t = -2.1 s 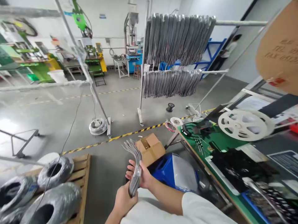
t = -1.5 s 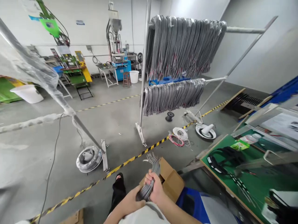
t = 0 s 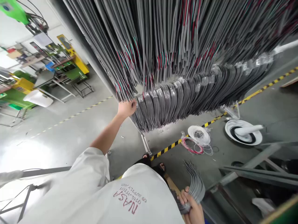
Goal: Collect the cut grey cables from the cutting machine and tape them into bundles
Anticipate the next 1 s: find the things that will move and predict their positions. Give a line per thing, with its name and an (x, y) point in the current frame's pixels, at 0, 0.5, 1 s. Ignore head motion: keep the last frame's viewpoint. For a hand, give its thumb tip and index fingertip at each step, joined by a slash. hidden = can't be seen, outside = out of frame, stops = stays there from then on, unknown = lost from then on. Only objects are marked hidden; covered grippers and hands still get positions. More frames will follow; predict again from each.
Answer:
thick bundle of grey cables: (192, 196) (185, 178) (184, 167)
right hand: (184, 192)/(186, 192) (178, 175)/(180, 174) (178, 166)/(180, 165)

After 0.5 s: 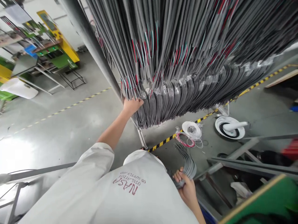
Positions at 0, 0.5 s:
thick bundle of grey cables: (186, 174) (185, 163)
right hand: (179, 171)/(181, 171) (180, 163)/(181, 162)

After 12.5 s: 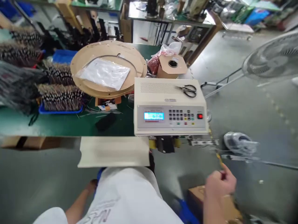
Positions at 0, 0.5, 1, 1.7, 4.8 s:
cut grey cable: hidden hidden hidden (117, 135) (109, 164)
right hand: (212, 170)/(226, 159) (140, 157)/(141, 152) (129, 174)/(130, 168) (113, 162)/(110, 159) (135, 159)/(134, 156)

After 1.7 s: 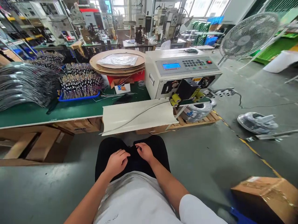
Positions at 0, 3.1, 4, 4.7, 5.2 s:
cut grey cable: (137, 116) (133, 160) (136, 159) (122, 161) (120, 159)
cut grey cable: hidden (125, 128) hidden (113, 159) (113, 169)
left hand: (125, 157)/(130, 156) (128, 154)/(134, 146) unknown
right hand: (139, 148)/(135, 145) (162, 143)/(160, 141) (159, 143)/(157, 141) (158, 139)/(154, 136) (160, 141)/(156, 137)

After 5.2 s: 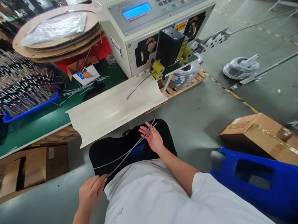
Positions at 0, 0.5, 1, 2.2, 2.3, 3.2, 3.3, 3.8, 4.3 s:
cut grey cable: (114, 161) (122, 156) (126, 153) (115, 159) (117, 158) (116, 158) (119, 156) (131, 147) (128, 153)
cut grey cable: (112, 172) (121, 159) (126, 155) hidden hidden hidden hidden hidden hidden
cut grey cable: (139, 85) (139, 85) (139, 85) (104, 160) (108, 169) hidden hidden hidden hidden
cut grey cable: hidden hidden hidden hidden hidden (120, 100) (120, 100) (120, 100) (113, 119)
left hand: (103, 180)/(106, 176) (107, 168)/(107, 161) (121, 135)/(119, 123) (93, 166)/(96, 162) (97, 174)/(101, 169) (105, 173)/(107, 167) (104, 171)/(105, 165) (128, 153)/(130, 144) (121, 122)/(115, 109)
right hand: (151, 127)/(146, 123) (152, 129)/(150, 129) (152, 129)/(148, 128) (151, 128)/(146, 127) (151, 128)/(145, 126) (152, 128)/(150, 128) (151, 128)/(150, 128) (151, 127)/(148, 129) (152, 127)/(147, 131)

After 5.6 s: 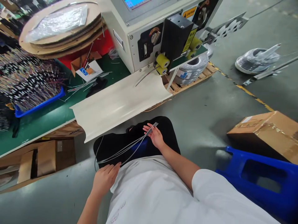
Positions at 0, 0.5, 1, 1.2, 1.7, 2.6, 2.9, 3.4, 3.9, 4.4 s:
cut grey cable: (119, 153) (121, 152) (121, 152) (124, 150) (124, 150) (121, 153) (121, 154) (124, 151) (128, 150) (129, 149)
cut grey cable: (145, 75) (145, 75) (145, 75) (145, 75) (109, 115) (126, 162) (124, 160) hidden hidden hidden
cut grey cable: hidden hidden hidden hidden hidden hidden (142, 80) (142, 80) (142, 80) (115, 119)
left hand: (117, 169)/(120, 163) (112, 167)/(112, 160) (104, 171)/(106, 166) (114, 159)/(114, 149) (123, 123)/(114, 108) (114, 172)/(119, 164) (113, 168)/(117, 163) (111, 162)/(113, 155) (122, 134)/(124, 124) (121, 125)/(116, 113)

